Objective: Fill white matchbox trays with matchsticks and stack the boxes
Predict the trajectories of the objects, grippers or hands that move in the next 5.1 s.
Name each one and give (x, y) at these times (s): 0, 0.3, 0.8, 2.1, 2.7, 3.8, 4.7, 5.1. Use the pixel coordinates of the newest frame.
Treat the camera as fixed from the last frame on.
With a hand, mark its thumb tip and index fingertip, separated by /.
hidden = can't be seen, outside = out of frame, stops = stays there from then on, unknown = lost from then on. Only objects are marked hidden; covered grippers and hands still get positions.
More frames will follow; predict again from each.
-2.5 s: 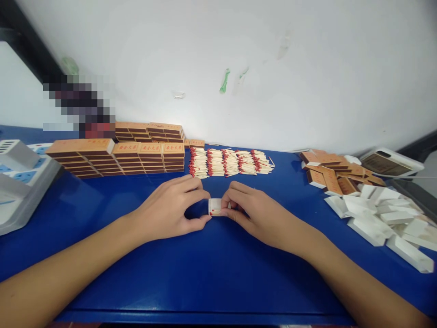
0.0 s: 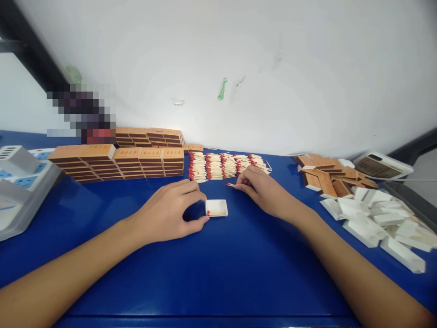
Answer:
red-tipped matchstick: (232, 185) (220, 198) (216, 211) hidden hidden hidden hidden hidden
red-tipped matchstick: hidden hidden (229, 185) (224, 191) (216, 205) hidden hidden hidden
red-tipped matchstick: hidden hidden hidden hidden hidden hidden (226, 188) (216, 204)
right hand: (237, 183)/(241, 188) (224, 198)/(226, 201) (226, 205)/(224, 207) (231, 190)/(233, 194) (227, 196)/(226, 198) (229, 196)/(228, 198) (231, 187)/(233, 192) (225, 198)/(224, 201)

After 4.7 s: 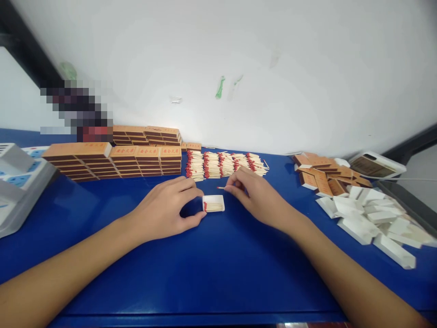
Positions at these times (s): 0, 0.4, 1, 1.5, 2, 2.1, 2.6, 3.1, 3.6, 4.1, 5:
red-tipped matchstick: (223, 188) (213, 204) hidden hidden hidden hidden hidden hidden hidden hidden hidden
red-tipped matchstick: hidden hidden hidden hidden (227, 176) (229, 175) (211, 200) hidden hidden hidden hidden
red-tipped matchstick: hidden hidden hidden hidden hidden hidden hidden hidden (228, 180) (214, 200) hidden
right hand: (229, 186)/(230, 191) (223, 198)/(222, 201) (231, 177)/(231, 178) (233, 174)/(234, 177) (232, 174)/(233, 179) (232, 175)/(232, 179) (217, 197)/(218, 200) (226, 185)/(227, 188) (234, 178)/(237, 182) (220, 196)/(221, 200) (232, 178)/(236, 183)

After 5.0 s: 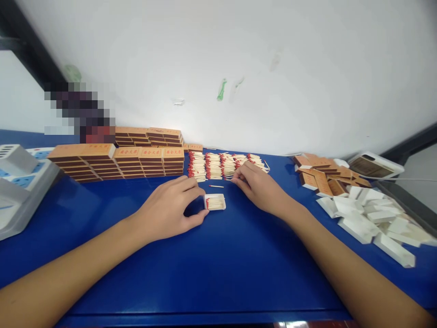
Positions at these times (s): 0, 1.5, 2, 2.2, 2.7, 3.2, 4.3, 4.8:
red-tipped matchstick: (216, 186) (217, 187) (216, 202) (215, 204) (215, 206) hidden hidden hidden
red-tipped matchstick: hidden hidden hidden hidden hidden (230, 178) (214, 206) hidden
right hand: (235, 179)/(238, 183) (225, 185)/(226, 189) (222, 199)/(220, 201) (222, 204)/(220, 205) (221, 204)/(216, 206) (237, 178)/(236, 181) (219, 204)/(212, 207) (223, 184)/(218, 181)

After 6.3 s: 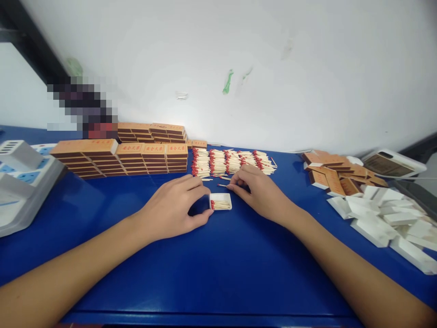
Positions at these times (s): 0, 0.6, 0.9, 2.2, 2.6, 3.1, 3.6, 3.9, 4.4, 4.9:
white matchbox tray: (221, 201) (221, 202) (221, 200) (220, 199) (221, 200) (220, 199) (220, 201) (219, 198) (218, 197) (223, 215)
red-tipped matchstick: (225, 178) (225, 178) (226, 179) (219, 197) hidden hidden hidden hidden hidden hidden
red-tipped matchstick: hidden hidden hidden hidden (222, 175) (222, 188) hidden hidden hidden hidden
left hand: (210, 207)/(210, 198) (210, 207)/(211, 198) (210, 206)/(209, 197) (210, 206)/(208, 197) (211, 207)/(210, 197) (209, 205)/(208, 196) (210, 207)/(209, 198) (210, 205)/(209, 197) (208, 203)/(207, 195) (211, 221)/(211, 211)
right hand: (231, 184)/(233, 188) (232, 181)/(232, 182) (231, 180)/(233, 182) (223, 194)/(227, 198) (228, 176)/(229, 178) (229, 185)/(231, 191) (227, 179)/(230, 182) (227, 179)/(229, 182) (225, 184)/(228, 188) (213, 180)/(215, 181)

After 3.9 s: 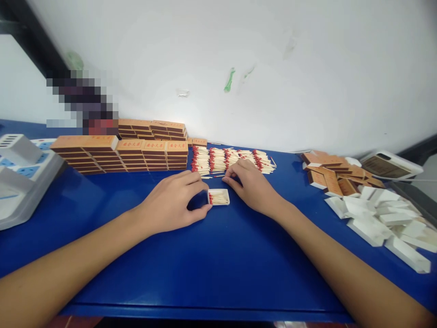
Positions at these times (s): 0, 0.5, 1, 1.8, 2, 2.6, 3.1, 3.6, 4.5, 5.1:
white matchbox tray: (218, 197) (217, 196) (223, 213) (215, 198) stops
small bunch of matchsticks: hidden hidden (206, 179) (234, 188) (235, 188) (233, 188) (220, 199) hidden hidden hidden
left hand: (209, 204)/(208, 195) (208, 201)/(207, 193) (210, 219)/(211, 209) (206, 204)/(205, 196) stops
right hand: (227, 178)/(228, 181) (225, 183)/(228, 187) (213, 179)/(215, 180) (241, 186)/(245, 192) (242, 186)/(246, 190) (236, 188)/(240, 193) (229, 194)/(229, 197) (231, 189)/(237, 193) (237, 173)/(239, 177) (236, 177)/(239, 183)

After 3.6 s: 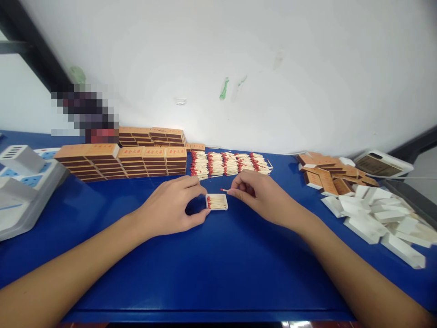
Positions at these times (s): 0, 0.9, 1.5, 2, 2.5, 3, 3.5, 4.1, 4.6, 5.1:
red-tipped matchstick: hidden hidden hidden (245, 177) (218, 200) hidden hidden hidden hidden hidden
small bunch of matchsticks: hidden hidden hidden hidden hidden (250, 174) (236, 190) (233, 188) (217, 200) (217, 201)
right hand: (229, 191)/(235, 196) (234, 176)/(236, 179) (234, 180)/(236, 185) (247, 177)/(252, 183) (230, 192)/(230, 195) (253, 174)/(254, 176) (244, 188)/(246, 193) (239, 189)/(241, 194) (225, 200)/(223, 204) (225, 200)/(224, 204)

